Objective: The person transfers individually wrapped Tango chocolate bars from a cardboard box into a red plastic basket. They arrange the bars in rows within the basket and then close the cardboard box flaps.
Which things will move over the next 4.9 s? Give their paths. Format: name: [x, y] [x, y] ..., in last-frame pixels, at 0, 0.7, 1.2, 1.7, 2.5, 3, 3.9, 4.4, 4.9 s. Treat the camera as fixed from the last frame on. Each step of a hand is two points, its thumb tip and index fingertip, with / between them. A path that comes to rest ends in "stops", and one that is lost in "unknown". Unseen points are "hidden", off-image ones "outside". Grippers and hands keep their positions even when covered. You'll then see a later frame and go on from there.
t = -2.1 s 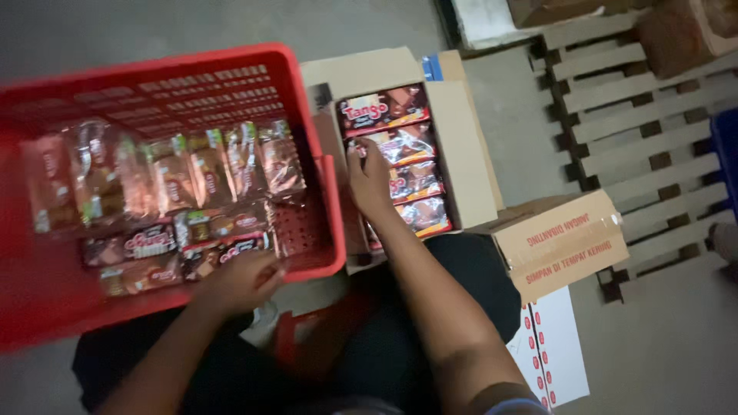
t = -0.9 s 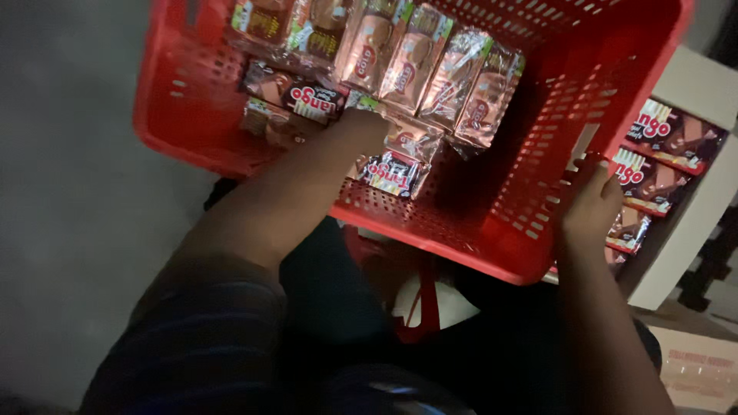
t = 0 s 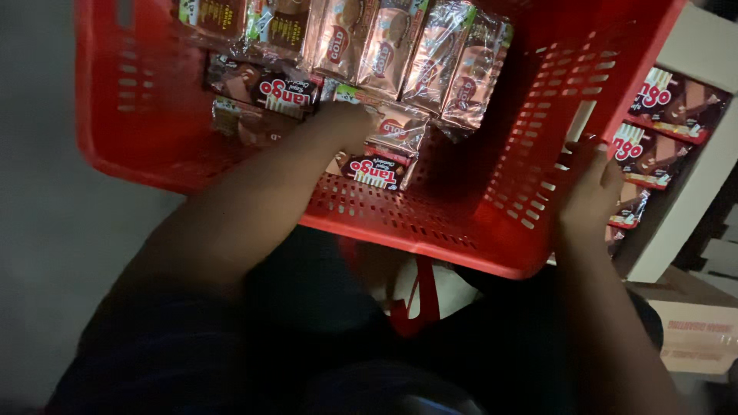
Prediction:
Tango chocolate wafer pack: [367, 168] [520, 183] [548, 257] [697, 277] [609, 209] [618, 210] [624, 208] stops
left hand: [353, 150]/[376, 125] [488, 210]/[462, 167] [541, 284]/[501, 233] [454, 267]/[451, 231] [436, 254]/[426, 232] [428, 255]/[424, 229] [442, 263]/[423, 239] [458, 274]/[429, 247] [358, 141]/[392, 130]
right hand: [606, 147]/[570, 149] [601, 141]/[597, 142] [588, 317]/[572, 302] [717, 316]/[702, 308] [609, 223]/[656, 232] [571, 204]/[645, 213] [569, 191]/[576, 170] [562, 175]/[571, 165] [577, 190]/[611, 166]

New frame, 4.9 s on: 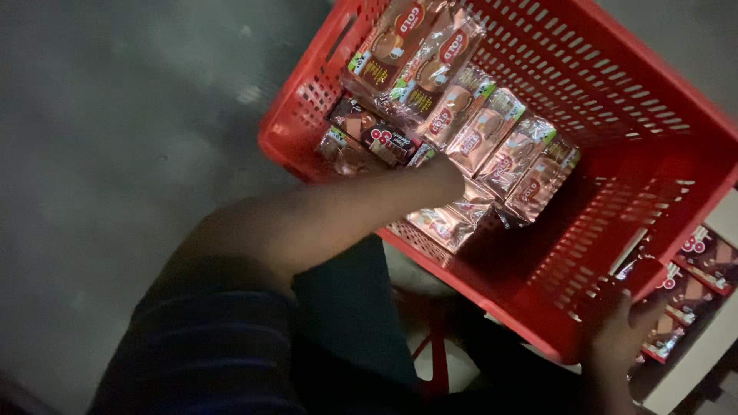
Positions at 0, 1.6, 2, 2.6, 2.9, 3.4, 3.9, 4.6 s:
Tango chocolate wafer pack: [372, 131] [378, 142] [389, 133] [430, 133] [574, 340] outside [610, 351] [610, 346]
left hand: [441, 195]/[468, 197] [356, 105]/[360, 113] [375, 124]/[356, 106] [418, 165]/[412, 136] [574, 317]/[570, 305] [606, 357]/[607, 334] [529, 300]/[531, 288] [542, 303]/[535, 292]
right hand: [628, 295]/[660, 284] [624, 294]/[652, 277] [625, 290]/[663, 277] [609, 268]/[667, 284] [676, 410]/[668, 345] outside [624, 370]/[622, 381] [611, 349]/[625, 375]

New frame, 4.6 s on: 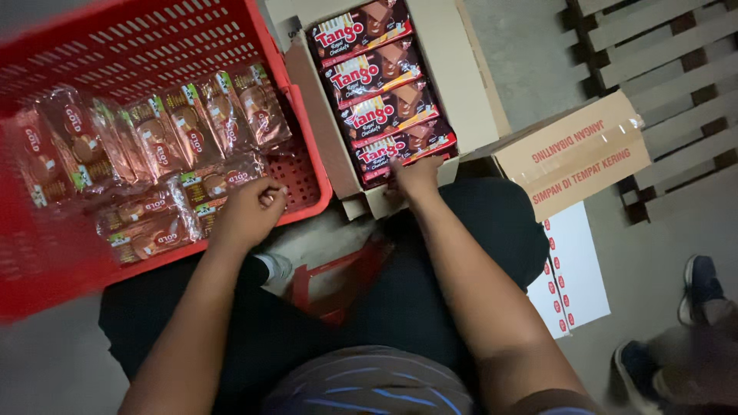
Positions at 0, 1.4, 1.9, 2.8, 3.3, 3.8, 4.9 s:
left hand: [284, 195]/[283, 191] [381, 212]/[376, 215] [403, 213]/[388, 180] [391, 89]/[390, 77] [333, 8]/[325, 10] [353, 67]/[337, 58] [405, 213]/[402, 178]
right hand: [389, 157]/[429, 156] [459, 173]/[457, 176] [437, 157]/[440, 143] [380, 162]/[392, 142] [386, 154]/[389, 140] [377, 174]/[390, 148] [471, 131]/[488, 126]

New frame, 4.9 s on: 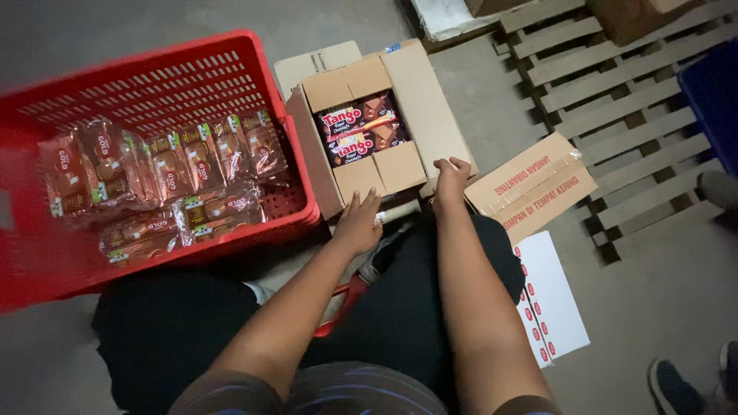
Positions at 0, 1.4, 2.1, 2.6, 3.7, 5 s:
left hand: [380, 228]/[378, 198] [376, 212]/[372, 187] [351, 204]/[339, 215] [345, 211]/[339, 218] [330, 201]/[340, 218] [380, 192]/[372, 166]
right hand: [437, 161]/[452, 159] [387, 178]/[394, 154] [392, 177]/[398, 150] [394, 182]/[390, 165] [414, 180]/[413, 164] [402, 171]/[407, 147]

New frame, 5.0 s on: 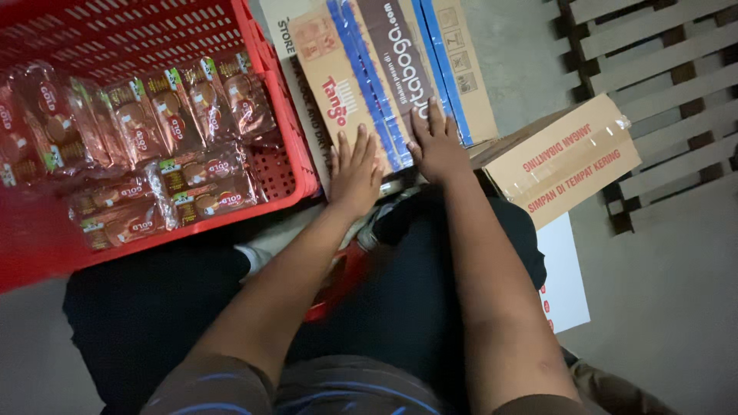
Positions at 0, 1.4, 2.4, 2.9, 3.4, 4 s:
Tango cardboard box: [371, 86] [370, 97] [371, 87] [411, 21] [487, 26] [445, 100]
left hand: [382, 169]/[374, 136] [382, 111]/[377, 94] [352, 25]/[335, 12] outside unknown
right hand: [409, 145]/[417, 113] [409, 145]/[431, 141] [412, 130]/[401, 130] [512, 51]/[516, 60] outside [544, 104]/[550, 103]

